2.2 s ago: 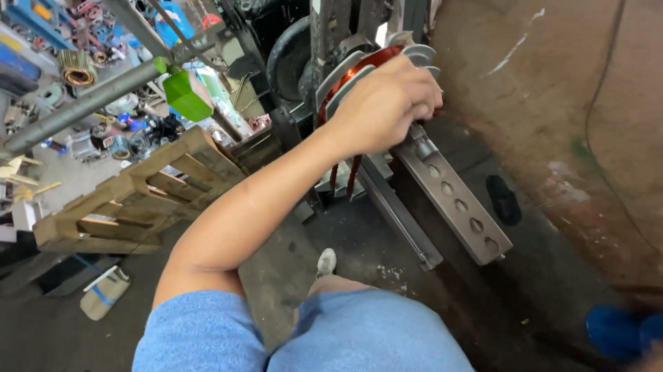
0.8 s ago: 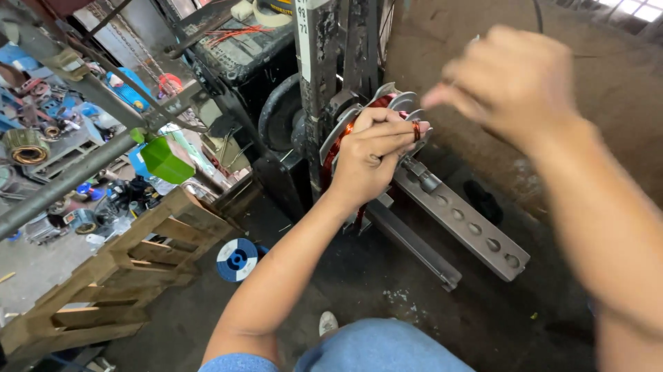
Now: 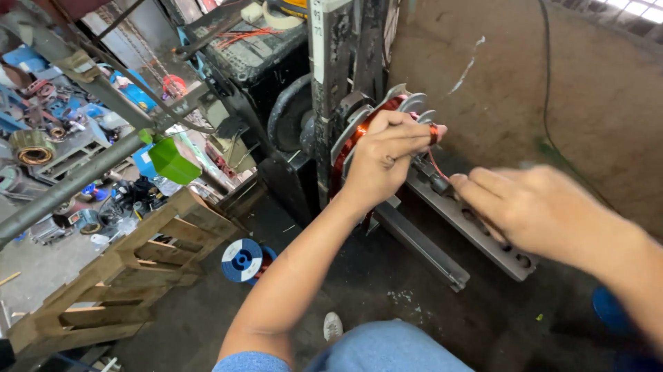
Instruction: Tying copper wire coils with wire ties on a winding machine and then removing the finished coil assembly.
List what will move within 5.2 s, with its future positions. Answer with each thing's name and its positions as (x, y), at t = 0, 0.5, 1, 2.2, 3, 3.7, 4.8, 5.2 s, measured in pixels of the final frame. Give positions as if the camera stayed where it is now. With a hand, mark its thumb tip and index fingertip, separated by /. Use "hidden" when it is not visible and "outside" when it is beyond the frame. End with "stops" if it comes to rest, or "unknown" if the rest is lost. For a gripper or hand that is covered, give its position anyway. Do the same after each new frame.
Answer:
copper wire coil bundle: (354, 137) (358, 133) (358, 137) (362, 139) (348, 160) (373, 147) stops
pale stepped coil former block: (378, 215) (378, 215) (378, 215) (378, 215) (378, 215) (365, 211) (366, 216) (368, 219)
left hand: (421, 139)/(439, 140) (435, 140)/(439, 139) (436, 141)/(439, 141) (438, 151)/(429, 146) (416, 143)/(398, 141) (374, 236)/(326, 204) (370, 228)/(330, 215) (378, 239)/(331, 215)
right hand: (485, 189)/(458, 175) (455, 172)/(458, 176) (434, 130)/(426, 110) (429, 130)/(434, 123) (415, 121)/(429, 116) (464, 257)/(447, 242) (450, 277)/(449, 261) (463, 283)/(455, 260)

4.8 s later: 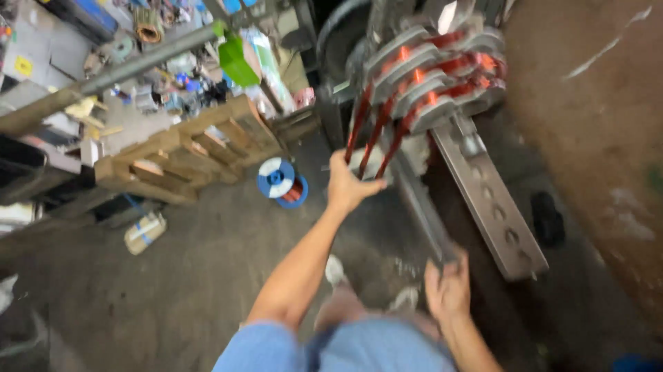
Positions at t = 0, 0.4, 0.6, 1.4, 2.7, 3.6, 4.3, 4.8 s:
copper wire coil bundle: (412, 83) (412, 83) (412, 83) (412, 83) outside outside (655, 297) (611, 305)
grooved metal coil former with perforated bar: (435, 81) (435, 81) (435, 81) (435, 81) (590, 371) outside outside (639, 320)
pale stepped coil former block: (383, 161) (383, 164) (399, 158) (399, 158) (518, 365) (560, 330) (393, 213) (387, 161)
left hand: (382, 174)/(349, 147) (384, 186)/(349, 147) (375, 123)/(344, 80) (366, 141)/(367, 130) (583, 319)/(643, 299) (533, 335)/(525, 321) (421, 247)/(432, 242) (415, 212)/(440, 197)
right hand: (444, 254)/(451, 239) (453, 264)/(457, 240) (507, 274)/(502, 238) (498, 273)/(520, 181) outside outside (633, 346)/outside (592, 357)/(622, 364)

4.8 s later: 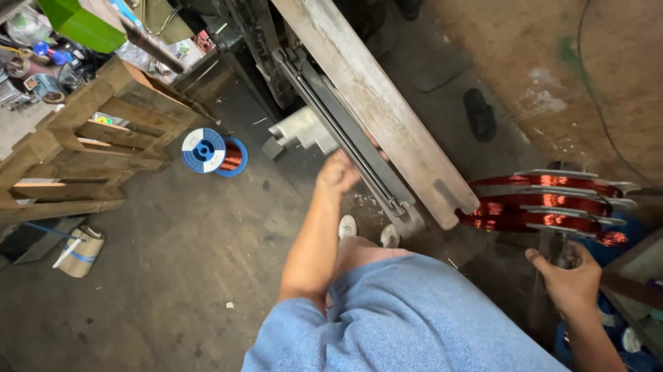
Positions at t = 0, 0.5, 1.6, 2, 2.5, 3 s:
copper wire coil bundle: (541, 205) (524, 230) (497, 223) (442, 192) (306, 255) (265, 258)
grooved metal coil former with perforated bar: (565, 207) (550, 232) (493, 240) (524, 276) (449, 193) outside
left hand: (349, 164)/(371, 139) (386, 181)/(406, 177) (472, 250)/(465, 260) (433, 210)/(428, 222) (315, 252)/(322, 255) (271, 260)/(277, 268)
right hand: (531, 249)/(555, 246) (527, 284)/(548, 268) (490, 285)/(498, 255) (520, 321)/(521, 289) (467, 259)/(494, 232) (342, 82)/(396, 32)

